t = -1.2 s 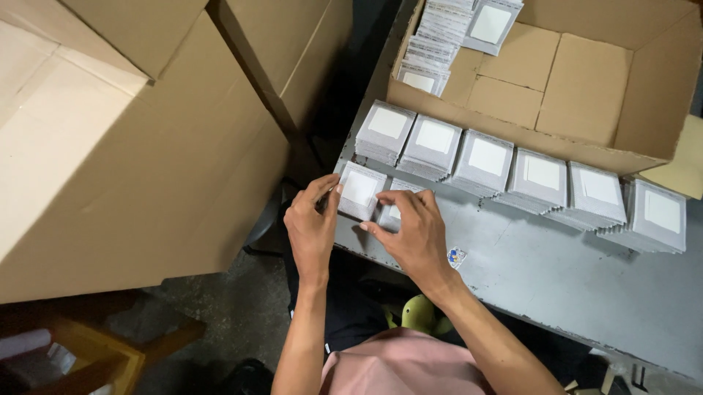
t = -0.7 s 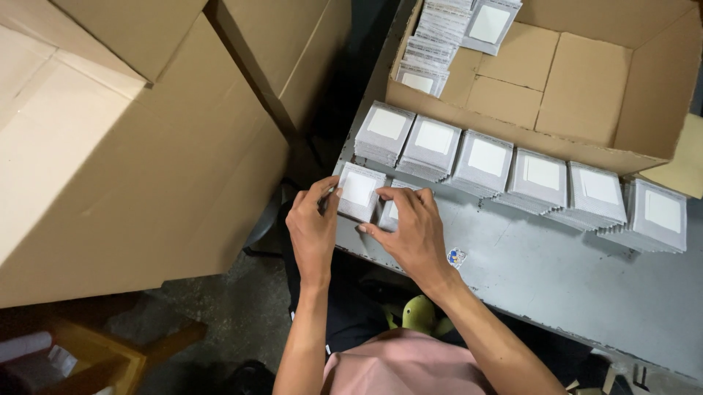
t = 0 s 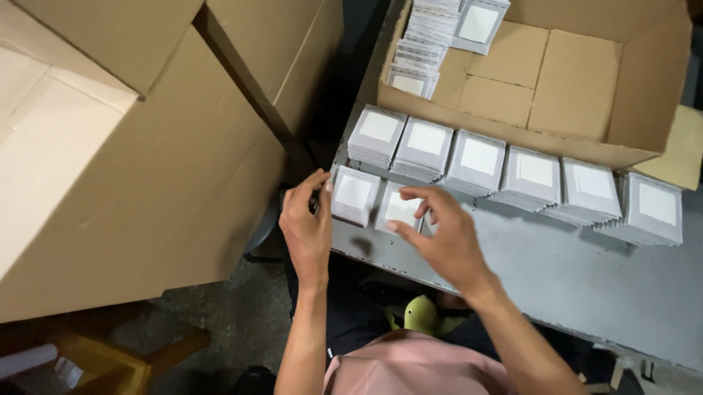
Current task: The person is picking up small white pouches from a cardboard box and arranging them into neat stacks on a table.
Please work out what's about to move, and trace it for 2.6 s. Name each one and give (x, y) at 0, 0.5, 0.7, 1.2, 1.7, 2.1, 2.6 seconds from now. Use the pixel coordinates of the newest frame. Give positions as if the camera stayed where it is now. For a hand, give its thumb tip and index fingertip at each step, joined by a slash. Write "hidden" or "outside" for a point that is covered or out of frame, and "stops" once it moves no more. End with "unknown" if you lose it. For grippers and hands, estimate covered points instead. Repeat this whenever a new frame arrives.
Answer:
small white pouch: (479, 24) (479, 24) (479, 24) (479, 24) (479, 24) (486, 19) (499, 18)
left hand: (327, 184)/(327, 175) (404, 141)/(405, 130) (413, 133)/(415, 122) (435, 121)/(434, 109) (507, 23)/(507, 19) (487, 0)/outside outside
right hand: (388, 228)/(401, 194) (410, 233)/(415, 212) (409, 229)/(416, 213) (453, 209)/(456, 195) (556, 15)/(551, 15) (504, 12)/(512, 13) outside

